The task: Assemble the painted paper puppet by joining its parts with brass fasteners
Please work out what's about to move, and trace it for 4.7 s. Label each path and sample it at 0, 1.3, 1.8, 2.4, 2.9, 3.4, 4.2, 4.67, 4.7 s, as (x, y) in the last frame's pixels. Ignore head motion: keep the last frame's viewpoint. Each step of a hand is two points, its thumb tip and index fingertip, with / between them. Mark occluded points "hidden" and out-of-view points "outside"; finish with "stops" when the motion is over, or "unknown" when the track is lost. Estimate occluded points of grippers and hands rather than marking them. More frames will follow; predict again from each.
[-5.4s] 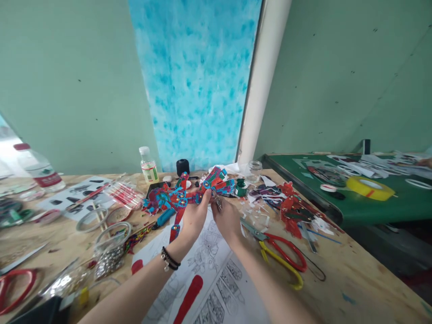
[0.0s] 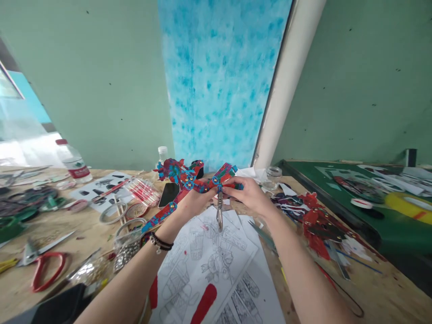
red and blue painted paper puppet: (192, 184) (160, 171) (160, 173) (170, 173) (172, 173) (174, 174) (182, 187) stops
silver hole punch pliers: (220, 207) (206, 232) stops
left hand: (218, 188)/(215, 192) (190, 166)/(189, 169) (191, 166)/(190, 169) (201, 168)/(199, 170) (204, 168)/(201, 170) (204, 168)/(200, 173) (216, 175)/(216, 183) (213, 174)/(212, 185) (213, 173)/(212, 186)
right hand: (222, 189)/(222, 188) (201, 187)/(200, 187) unknown

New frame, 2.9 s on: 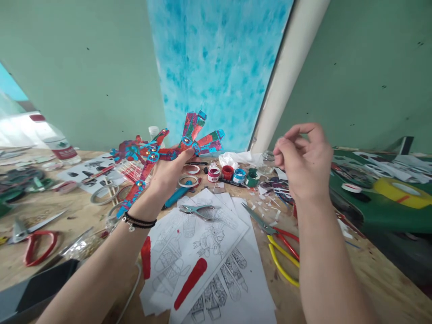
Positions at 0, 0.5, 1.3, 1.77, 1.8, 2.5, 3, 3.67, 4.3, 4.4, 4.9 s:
red and blue painted paper puppet: (160, 154) (162, 155) (169, 168) (167, 168) (167, 168) (166, 176) stops
small brass fastener: hidden hidden (221, 159) (216, 160) (215, 161) (211, 162) stops
left hand: (195, 149)/(192, 151) (195, 149)/(192, 155) (207, 156)/(208, 165) (204, 154)/(203, 167) (204, 154)/(203, 167) (207, 157)/(201, 169) (203, 155)/(199, 169) (206, 158)/(202, 171) (205, 158)/(201, 170) (204, 158)/(200, 170) (207, 156)/(201, 168)
right hand: (277, 139)/(288, 139) (257, 145)/(262, 147) (220, 159)/(215, 158) (218, 158)/(213, 156) (217, 159)/(212, 157) (212, 165)/(212, 163) (212, 164)/(212, 162) (212, 161)/(215, 160) (209, 166)/(209, 163) (208, 168)/(208, 163) (213, 162)/(214, 160)

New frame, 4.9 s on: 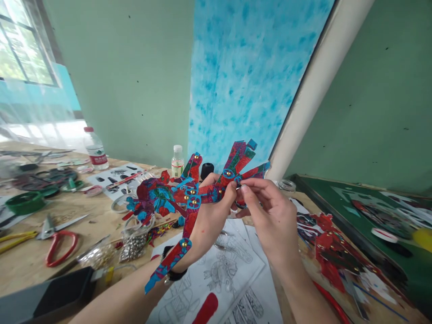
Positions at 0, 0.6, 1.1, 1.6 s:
red and blue painted paper puppet: (197, 194) (197, 195) (199, 200) (205, 216)
left hand: (236, 180)/(230, 191) (237, 180)/(231, 191) (238, 183)/(234, 196) (236, 189)/(238, 186)
right hand: (243, 187)/(241, 185) (245, 190)/(242, 187) (244, 189)/(243, 189) (252, 185)/(267, 168)

